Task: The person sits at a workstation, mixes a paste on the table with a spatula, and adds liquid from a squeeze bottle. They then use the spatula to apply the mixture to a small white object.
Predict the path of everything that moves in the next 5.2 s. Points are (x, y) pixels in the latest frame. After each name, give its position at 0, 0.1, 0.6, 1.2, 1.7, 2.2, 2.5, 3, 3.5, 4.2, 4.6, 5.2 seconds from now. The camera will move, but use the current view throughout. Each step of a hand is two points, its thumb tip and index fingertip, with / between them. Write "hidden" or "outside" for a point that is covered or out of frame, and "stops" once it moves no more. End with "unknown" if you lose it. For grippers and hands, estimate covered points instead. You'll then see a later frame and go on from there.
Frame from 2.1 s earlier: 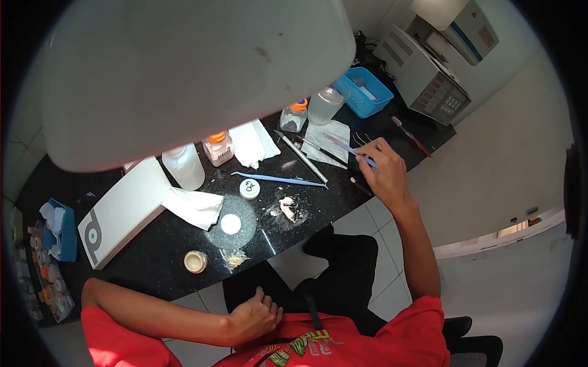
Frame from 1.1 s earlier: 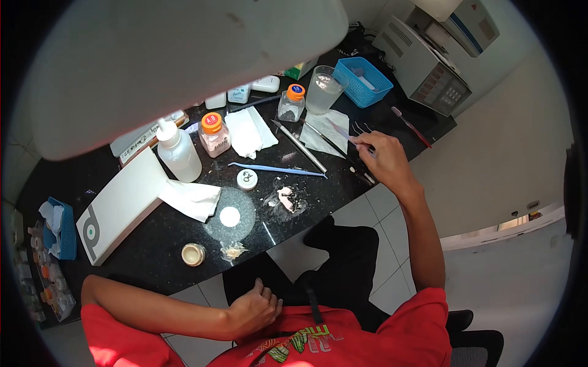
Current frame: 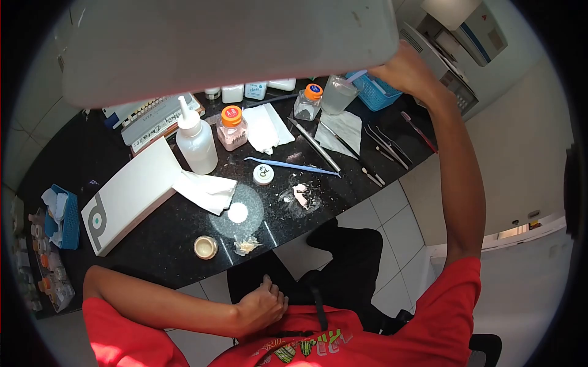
lavender plastic spatula: (359, 74) (365, 68) (355, 194) (338, 200) (370, 75) (382, 117) (335, 195) (338, 192) (333, 196) (332, 196) (330, 198) (352, 177)
right hand: (372, 67)/(372, 65) (380, 66)/(381, 65) (364, 197)/(361, 191) (347, 203)/(346, 197) (379, 73)/(377, 68) (398, 122)/(394, 112) (347, 199)/(340, 189) (349, 197)/(342, 188) (347, 199)/(339, 190) (347, 197)/(338, 188) (348, 198)/(340, 191) (363, 176)/(359, 171)

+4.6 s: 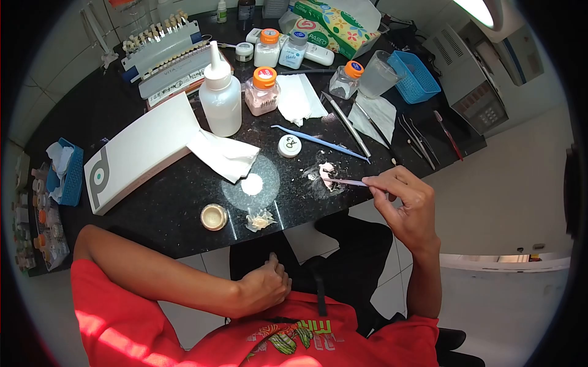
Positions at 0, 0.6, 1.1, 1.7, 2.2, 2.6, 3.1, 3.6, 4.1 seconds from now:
lavender plastic spatula: (358, 183) (384, 165) (408, 68) (445, 70) (364, 182) (358, 172) (354, 180) (357, 182) (358, 185)
right hand: (377, 187)/(370, 178) (396, 166)/(392, 160) (415, 59)/(412, 53) (459, 76)/(454, 72) (373, 185)/(369, 173) (370, 180)/(364, 166) (363, 190)/(354, 172) (370, 200)/(361, 180) (373, 205)/(364, 183)

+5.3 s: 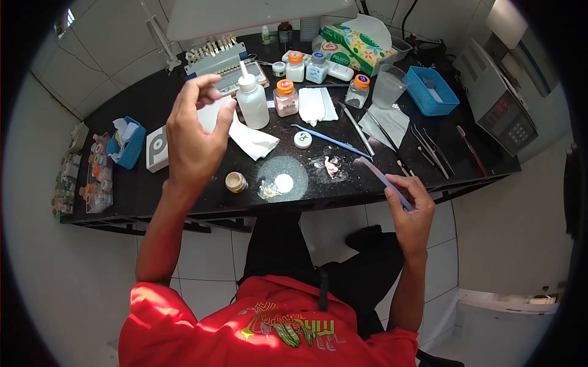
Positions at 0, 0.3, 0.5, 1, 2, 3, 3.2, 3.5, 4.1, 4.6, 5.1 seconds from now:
lavender plastic spatula: (385, 182) (388, 190) (398, 194) (406, 204) (414, 213) (395, 207) (366, 198) (348, 189) (331, 185) (320, 180) (334, 189)
white squeeze bottle: (253, 104) (253, 104) (255, 101) (207, 141) (300, 202) (245, 91) (254, 92) stops
left hand: (231, 100)/(219, 78) (252, 109)/(232, 79) (259, 112)/(241, 87) (212, 146)/(203, 120) (303, 213)/(293, 183) (249, 97)/(230, 74) (260, 100)/(244, 76) (241, 108)/(228, 78) (308, 294)/(317, 288) (293, 297)/(295, 289) (289, 293)/(291, 287)
right hand: (390, 187)/(390, 175) (393, 195)/(391, 183) (402, 199)/(401, 189) (408, 211)/(410, 200) (414, 220)/(416, 210) (398, 214)/(399, 202) (374, 206)/(372, 194) (354, 199)/(349, 184) (338, 200)/(336, 182) (329, 197)/(322, 178) (341, 202)/(338, 183)

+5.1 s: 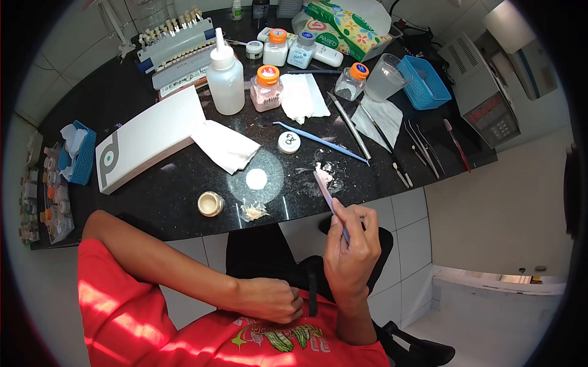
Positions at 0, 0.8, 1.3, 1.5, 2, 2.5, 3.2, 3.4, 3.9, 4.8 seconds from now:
lavender plastic spatula: (332, 205) (348, 193) (343, 163) (342, 172) (335, 164) (335, 159) (343, 173) (344, 171) (334, 155) (357, 198)
right hand: (338, 218)/(338, 199) (353, 201)/(351, 188) (357, 177)/(349, 162) (360, 181)/(349, 167) (352, 174)/(342, 159) (351, 169)/(342, 154) (360, 179)/(350, 168) (358, 178)/(350, 167) (351, 162)/(341, 151) (363, 206)/(362, 195)

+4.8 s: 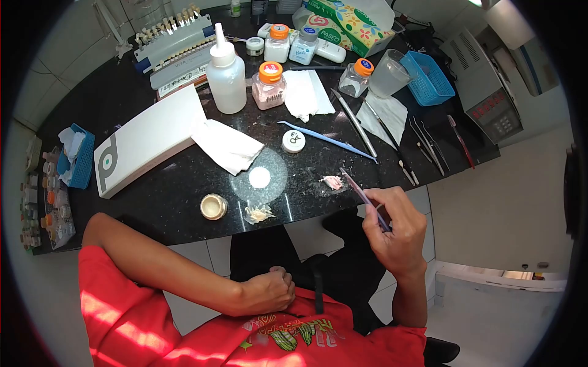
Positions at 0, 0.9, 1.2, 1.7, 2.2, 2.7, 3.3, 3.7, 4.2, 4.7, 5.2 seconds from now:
lavender plastic spatula: (365, 198) (352, 196) (357, 191) (349, 197) (350, 194) (367, 197) (361, 197) (354, 197) (354, 198) (447, 80) (421, 60)
left hand: (277, 293)/(278, 285) (278, 287)/(283, 277) (278, 286)/(281, 277) (277, 288)/(281, 278) (276, 288)/(280, 278) (277, 288)/(281, 278) (287, 285)/(290, 275) (285, 286)/(287, 276) (283, 288)/(284, 278) (279, 291)/(286, 281) (277, 294)/(281, 285)
right hand: (370, 206)/(370, 195) (361, 213)/(349, 194) (364, 210)/(353, 189) (362, 217)/(348, 196) (362, 213)/(352, 190) (373, 202)/(369, 187) (361, 208)/(359, 189) (359, 207)/(356, 189) (365, 209)/(360, 192) (459, 78)/(457, 74) (426, 68)/(422, 64)

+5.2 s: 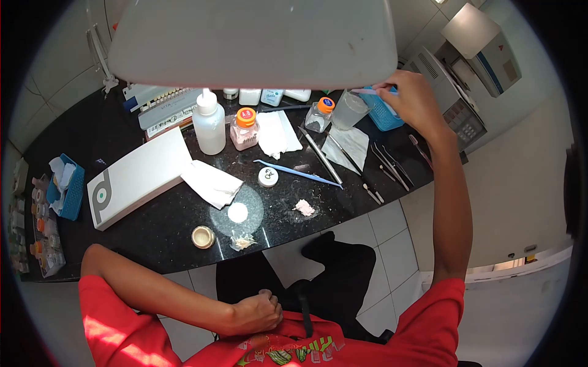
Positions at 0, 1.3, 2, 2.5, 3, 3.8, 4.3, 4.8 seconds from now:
lavender plastic spatula: (376, 92) (317, 219) (323, 226) (326, 225) (331, 223) (357, 181) (371, 138) (382, 96)
right hand: (381, 98)/(377, 94) (329, 232)/(323, 217) (328, 235)/(323, 217) (331, 232)/(328, 218) (337, 227)/(332, 218) (364, 186)/(360, 178) (377, 96)/(376, 92) (398, 88)/(395, 87)

